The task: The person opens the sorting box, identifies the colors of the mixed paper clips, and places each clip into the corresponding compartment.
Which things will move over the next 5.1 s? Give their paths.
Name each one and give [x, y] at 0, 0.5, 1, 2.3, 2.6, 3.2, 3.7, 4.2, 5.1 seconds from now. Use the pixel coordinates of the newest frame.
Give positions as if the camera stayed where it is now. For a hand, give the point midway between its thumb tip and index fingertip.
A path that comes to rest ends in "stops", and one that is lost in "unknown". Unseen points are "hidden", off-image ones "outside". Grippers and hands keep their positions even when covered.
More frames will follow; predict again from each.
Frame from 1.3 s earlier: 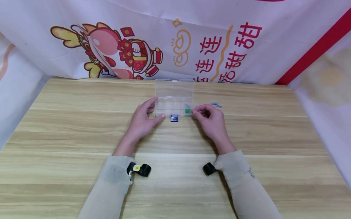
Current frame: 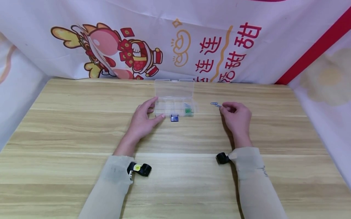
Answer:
blue paper clip: [218, 106] [218, 106] [218, 107] [193, 101] [190, 103] hidden hidden hidden hidden
right hand: [219, 105] [219, 106] [219, 108] [194, 102] [192, 102] [193, 102] [212, 98] [216, 102] [214, 104]

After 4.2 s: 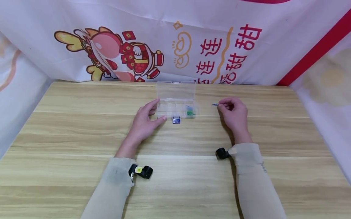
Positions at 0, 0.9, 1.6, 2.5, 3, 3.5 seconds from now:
blue paper clip: [216, 105] [214, 105] [214, 99] [192, 104] [190, 106] hidden
right hand: [218, 103] [215, 105] [215, 100] [193, 104] [193, 104] unknown

